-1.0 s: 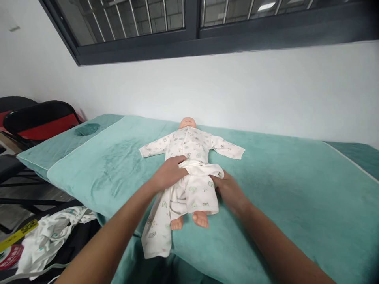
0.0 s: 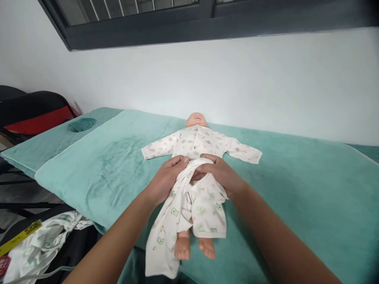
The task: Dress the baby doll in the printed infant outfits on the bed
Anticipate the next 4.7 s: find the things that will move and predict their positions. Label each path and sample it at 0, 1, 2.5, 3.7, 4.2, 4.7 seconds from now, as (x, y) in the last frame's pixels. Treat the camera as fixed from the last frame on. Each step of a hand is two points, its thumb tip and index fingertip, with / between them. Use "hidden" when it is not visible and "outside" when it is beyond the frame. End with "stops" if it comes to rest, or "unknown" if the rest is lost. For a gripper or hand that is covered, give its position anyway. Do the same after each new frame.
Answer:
white printed baby pants: (189, 205) (192, 202) (192, 242) (185, 212) (190, 211) (190, 211)
white printed long-sleeve baby shirt: (198, 143) (198, 143) (198, 143) (198, 143) (194, 146) (216, 135)
left hand: (190, 158)/(188, 169) (186, 169)/(191, 170) (158, 242)/(162, 237) (168, 161)/(167, 175) (188, 171)/(188, 166) (146, 163)/(145, 165)
right hand: (194, 169)/(198, 170) (200, 165)/(186, 168) (190, 215)/(196, 212) (189, 188)/(186, 186) (198, 168)/(198, 165) (263, 165)/(272, 163)

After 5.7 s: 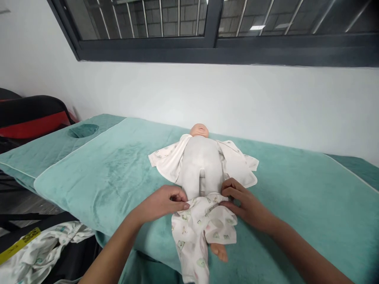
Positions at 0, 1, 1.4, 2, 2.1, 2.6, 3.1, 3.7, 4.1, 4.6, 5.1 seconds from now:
white printed baby pants: (198, 223) (201, 199) (203, 201) (201, 200) (202, 200) (201, 201) (204, 203) (204, 196) stops
left hand: (189, 204)/(187, 209) (185, 151)/(184, 155) (185, 172)/(188, 166) (184, 163)/(180, 165) (184, 163)/(178, 164) (180, 160)/(179, 157) (186, 156)/(182, 158) (185, 146)/(186, 147) (189, 152)/(192, 150) (189, 151)/(189, 150) (187, 153)/(191, 149)
right hand: (223, 201)/(223, 202) (215, 150)/(221, 158) (221, 167)/(222, 167) (218, 161)/(225, 164) (216, 162)/(223, 162) (217, 164)/(218, 159) (219, 154)/(216, 153) (214, 148)/(215, 152) (200, 146)/(204, 147) (201, 136)/(203, 139) (199, 142)/(200, 144)

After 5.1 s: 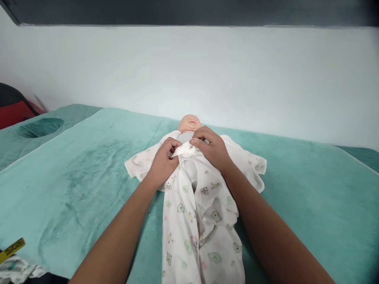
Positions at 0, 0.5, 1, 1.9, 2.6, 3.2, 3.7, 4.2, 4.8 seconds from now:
white printed baby pants: (198, 215) (197, 213) (199, 211) (194, 208) (195, 211) (201, 213) (201, 212) (201, 210) (192, 206)
left hand: (177, 157)/(182, 151) (178, 154)/(169, 160) (174, 148)/(172, 153) (171, 147)/(177, 143) (175, 169)/(180, 167) (176, 173)/(180, 160) (179, 170)/(182, 160) (183, 169)/(181, 155) (183, 162)/(183, 158)
right hand: (192, 141)/(195, 145) (195, 138)/(199, 145) (204, 137)/(207, 146) (212, 143)/(210, 141) unknown

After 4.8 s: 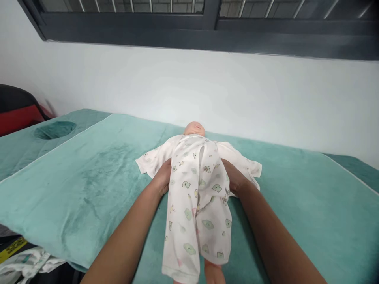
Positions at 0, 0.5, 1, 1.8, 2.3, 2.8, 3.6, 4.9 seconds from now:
white printed baby pants: (197, 201) (205, 204) (196, 202) (194, 202) (194, 202) (196, 205) (198, 203) (199, 201)
left hand: (189, 163)/(189, 160) (192, 169)/(192, 159) (181, 162)/(179, 159) (176, 155)/(171, 158) (179, 158)/(176, 153) (179, 160)/(178, 162) (182, 156)/(181, 160) (175, 154)/(175, 158)
right hand: (209, 167)/(204, 161) (211, 166)/(209, 165) (206, 165)/(204, 168) (205, 168)/(202, 166) (206, 168)/(202, 165) (209, 166)/(204, 166) (207, 164)/(208, 166) (210, 145)/(211, 147)

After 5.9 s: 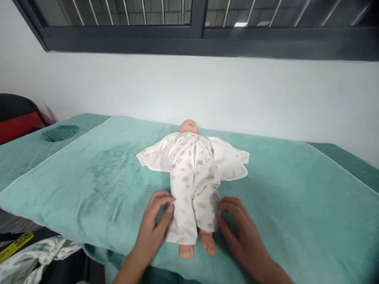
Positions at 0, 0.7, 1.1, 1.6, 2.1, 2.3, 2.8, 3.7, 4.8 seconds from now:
white printed baby pants: (193, 188) (197, 198) (197, 201) (196, 199) (196, 200) (196, 196) (195, 196) (192, 199) (193, 206)
left hand: (169, 205)/(175, 202) (174, 262)/(180, 259) unknown
right hand: (220, 214)/(215, 205) (240, 274)/(235, 272) outside (214, 175)/(206, 169) (214, 180)/(206, 181) (203, 180)/(197, 167) (204, 185)/(198, 172) (213, 185)/(212, 194) (228, 141)/(225, 145)

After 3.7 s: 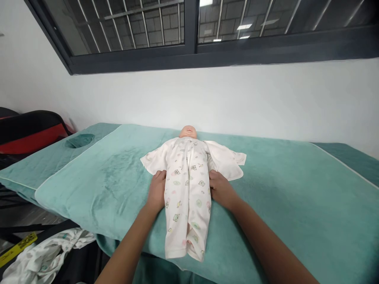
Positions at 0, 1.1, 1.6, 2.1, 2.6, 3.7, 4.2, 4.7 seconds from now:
white printed long-sleeve baby shirt: (217, 157) (213, 156) (197, 158) (190, 160) (192, 167) (188, 165) stops
left hand: (169, 181)/(172, 186) (153, 165)/(152, 167) (157, 155)/(157, 158) (177, 168)/(182, 173) (187, 137)/(189, 139) (191, 134)/(190, 136) stops
right hand: (208, 184)/(207, 193) (218, 144)/(217, 147) (202, 180)/(199, 176) (202, 160)/(201, 166) (193, 140)/(195, 145) (193, 133)/(190, 134) (193, 133)/(192, 134) (192, 134)/(189, 137)

